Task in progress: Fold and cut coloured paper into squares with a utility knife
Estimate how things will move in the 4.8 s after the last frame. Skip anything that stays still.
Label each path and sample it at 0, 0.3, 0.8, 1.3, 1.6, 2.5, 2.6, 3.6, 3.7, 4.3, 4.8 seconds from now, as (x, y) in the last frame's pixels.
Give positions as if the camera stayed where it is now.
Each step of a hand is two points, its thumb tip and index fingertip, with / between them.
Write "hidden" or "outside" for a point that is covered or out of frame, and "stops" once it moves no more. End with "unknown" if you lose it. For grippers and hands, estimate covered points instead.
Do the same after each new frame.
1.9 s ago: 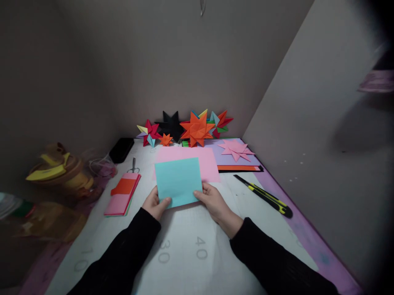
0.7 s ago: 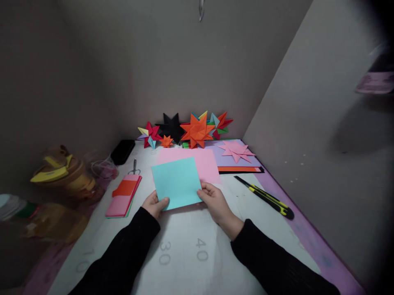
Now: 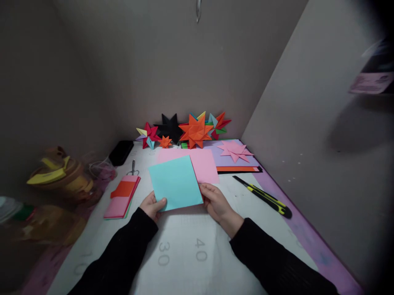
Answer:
light blue paper square: (176, 183) (178, 185) (154, 173) (148, 173) stops
orange paper square: hidden hidden (208, 162) (183, 180) (180, 182) (182, 191) (184, 192) (187, 208) stops
left hand: (169, 199)/(167, 190) (171, 199)/(169, 190) (158, 188)/(153, 180) (172, 197)/(167, 184) (170, 197)/(166, 187) (169, 197)/(168, 189) (173, 200)/(171, 193) (166, 205)/(173, 200) (166, 205)/(173, 200) (164, 206)/(170, 199) (177, 231)/(183, 219)
right hand: (199, 188)/(201, 195) (198, 190)/(195, 187) (220, 175)/(221, 175) (202, 187)/(202, 185) (201, 187)/(196, 187) (203, 189)/(196, 186) (205, 185)/(202, 178) (181, 216)/(187, 210) (180, 216)/(187, 212) (182, 207)/(186, 213) (183, 205)/(186, 212)

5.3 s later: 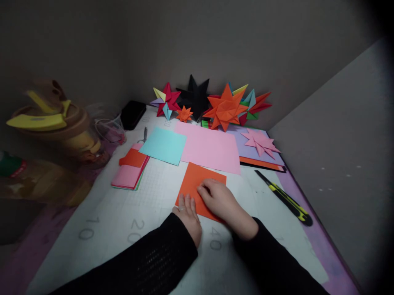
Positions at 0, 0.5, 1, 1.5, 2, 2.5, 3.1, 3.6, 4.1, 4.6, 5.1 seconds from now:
orange paper square: (200, 188) (200, 188) (200, 188) (200, 188) (200, 188) (200, 188) (201, 192) (226, 153) (230, 153) (204, 159) (200, 169)
left hand: (192, 216)/(193, 200) (195, 218)/(193, 199) (174, 224)/(183, 188) (185, 226)/(189, 205) (179, 225)/(175, 199) (180, 212)/(178, 201) (196, 199)/(191, 188) (166, 155)/(164, 156) (162, 134)/(156, 129) (199, 162)/(193, 156) (193, 176)/(189, 159)
right hand: (202, 186)/(202, 192) (204, 225)/(193, 210) (183, 241)/(185, 211) (213, 242)/(215, 217) (208, 247)/(213, 214) (218, 251)/(219, 220) (230, 247)/(225, 217) (233, 173)/(233, 174) (234, 174)/(230, 171) (218, 178)/(215, 173) (216, 179)/(216, 167)

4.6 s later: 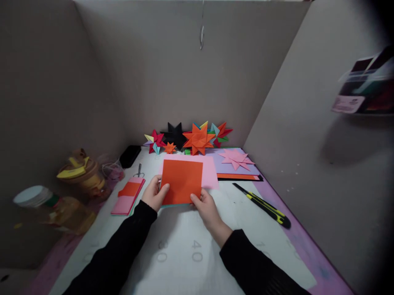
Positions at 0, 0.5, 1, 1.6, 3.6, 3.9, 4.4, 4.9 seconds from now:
light blue paper square: hidden hidden hidden hidden (212, 237) (200, 221) (187, 185) (186, 187)
orange paper square: (182, 181) (183, 190) (184, 190) (184, 190) (199, 207) (199, 197) hidden hidden
left hand: (169, 183)/(168, 179) (173, 196)/(171, 183) (173, 196)/(171, 184) (172, 196)/(175, 191) (182, 226)/(191, 206) (186, 208)/(188, 206) (176, 198)/(176, 194) (176, 199)/(175, 197)

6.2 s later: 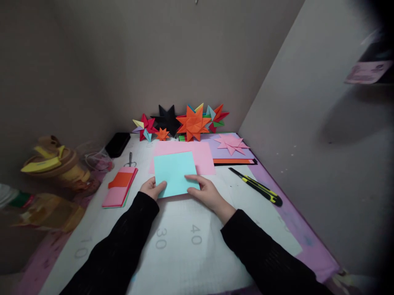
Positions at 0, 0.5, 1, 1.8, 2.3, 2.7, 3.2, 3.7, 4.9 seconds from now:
light blue paper square: (176, 174) (178, 175) (180, 175) (179, 176) (177, 175) (176, 176) (175, 175) (177, 177) (153, 158)
left hand: (169, 182)/(166, 178) (168, 180)/(166, 175) (172, 187)/(170, 177) (174, 188)/(170, 179) (164, 180)/(147, 167) (165, 182)/(158, 169) (168, 184)/(165, 178) (169, 186)/(168, 179) (159, 174)/(141, 161)
right hand: (188, 190)/(186, 174) (187, 192)/(186, 176) (189, 188)/(188, 174) (190, 181)/(188, 176) (190, 186)/(198, 165) (190, 186)/(190, 183) (193, 181)/(191, 179) (201, 177)/(191, 181) (215, 170)/(217, 165)

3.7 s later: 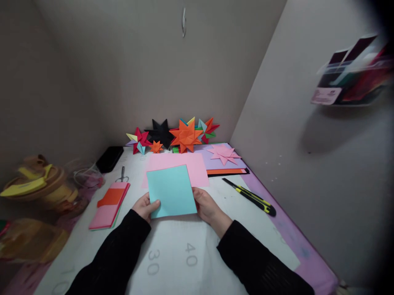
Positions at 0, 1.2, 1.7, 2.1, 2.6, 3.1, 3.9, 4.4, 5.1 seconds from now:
light blue paper square: (172, 191) (147, 172) stops
orange paper square: hidden (199, 169) (173, 196) (163, 198) stops
black and yellow utility knife: (251, 197) (251, 197) (251, 197) (248, 196) (214, 184) (202, 192) (205, 201) (200, 193) (208, 204)
left hand: (163, 202)/(162, 194) (152, 189)/(135, 176) (165, 200)/(156, 185) (158, 199)/(149, 180) (168, 218)/(166, 193) (169, 217)/(172, 196) (171, 217)/(169, 195) (170, 219)/(169, 193) (171, 210)/(176, 196)
right hand: (195, 191)/(185, 195) (209, 183)/(210, 177) (184, 203)/(184, 184) (235, 190)/(236, 182) (218, 188)/(215, 179) (206, 196)/(197, 189) (213, 202)/(200, 197) (203, 196)/(194, 190) (212, 206)/(199, 202)

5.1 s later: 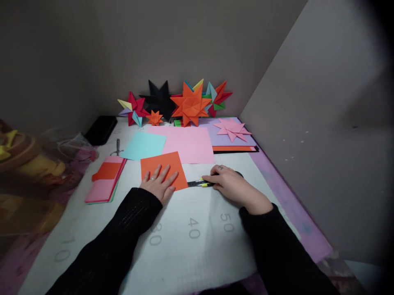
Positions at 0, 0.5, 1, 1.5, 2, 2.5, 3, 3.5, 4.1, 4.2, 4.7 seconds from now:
black and yellow utility knife: (213, 181) (214, 182) (216, 177) (225, 173) (225, 173) (225, 175) (209, 170) (211, 176) (213, 181) (214, 181) (215, 184)
right hand: (216, 183)/(202, 179) (217, 184)/(203, 180) (222, 180)/(208, 173) (196, 193)/(184, 190) (192, 198)/(187, 187) (209, 186)/(202, 176) (209, 174)/(202, 164) (209, 179)/(199, 173) (212, 183)/(200, 178) stops

